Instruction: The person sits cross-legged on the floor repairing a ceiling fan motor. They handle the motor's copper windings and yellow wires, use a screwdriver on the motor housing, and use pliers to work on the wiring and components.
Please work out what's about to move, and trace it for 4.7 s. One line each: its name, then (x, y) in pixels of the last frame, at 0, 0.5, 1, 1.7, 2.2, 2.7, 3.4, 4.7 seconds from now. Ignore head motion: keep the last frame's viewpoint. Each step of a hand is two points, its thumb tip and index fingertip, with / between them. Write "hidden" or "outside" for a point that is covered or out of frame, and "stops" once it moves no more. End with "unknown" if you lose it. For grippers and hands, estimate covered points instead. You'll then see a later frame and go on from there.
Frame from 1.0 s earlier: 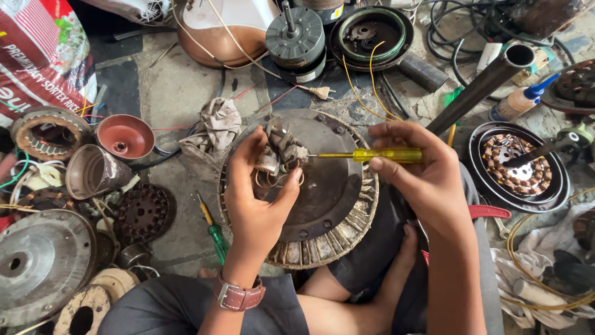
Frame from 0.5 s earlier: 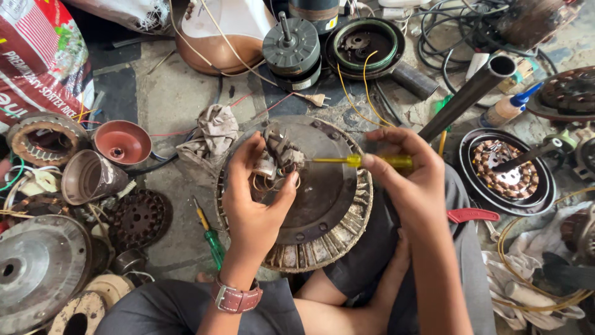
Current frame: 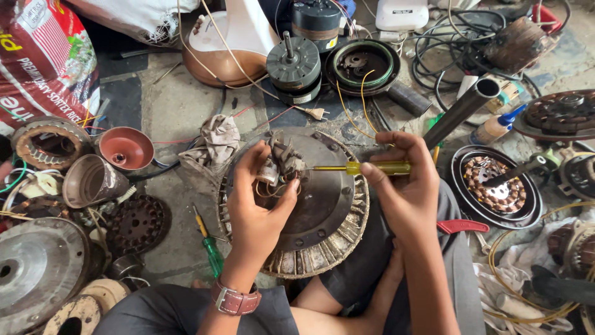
yellow-handled screwdriver: (368, 168) (366, 170) (390, 204) (366, 296) stops
large round ceiling fan motor with ribbed rim: (294, 202) (293, 205) (294, 212) (289, 209) (287, 209) stops
left hand: (294, 184)/(260, 144) (297, 182)/(261, 140) (284, 196)/(272, 187) (283, 197)/(277, 188) (287, 198)/(277, 182) (294, 193)/(286, 178) (294, 186)/(287, 175) (297, 203)/(280, 186)
right hand: (364, 166)/(384, 139) (366, 150)/(382, 135) (377, 197)/(383, 195) (311, 189)/(303, 170) (312, 190)/(311, 181) (316, 182)/(320, 185) (316, 186)/(314, 178) (313, 190)/(306, 176)

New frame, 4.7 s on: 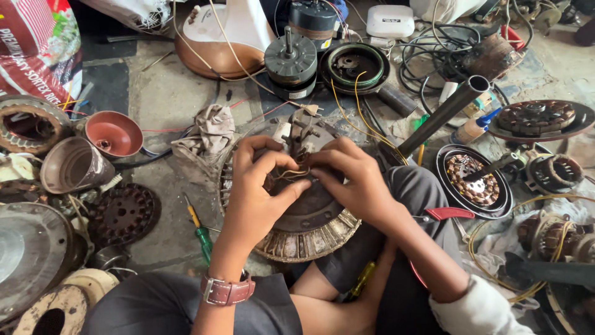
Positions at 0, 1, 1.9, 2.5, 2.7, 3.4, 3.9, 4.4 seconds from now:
left hand: (305, 184)/(291, 167) (300, 182)/(291, 171) (302, 183)/(293, 171) (306, 178)/(297, 168) (302, 180)/(295, 173) (308, 181)/(311, 160) (303, 179)/(301, 168) (303, 169)/(295, 170)
right hand: (318, 174)/(313, 160) (320, 169)/(317, 159) (317, 174)/(316, 162) (328, 167)/(328, 156) (323, 175)/(322, 159) (324, 173)/(328, 166) (319, 167)/(322, 163) (431, 179)/(427, 175)

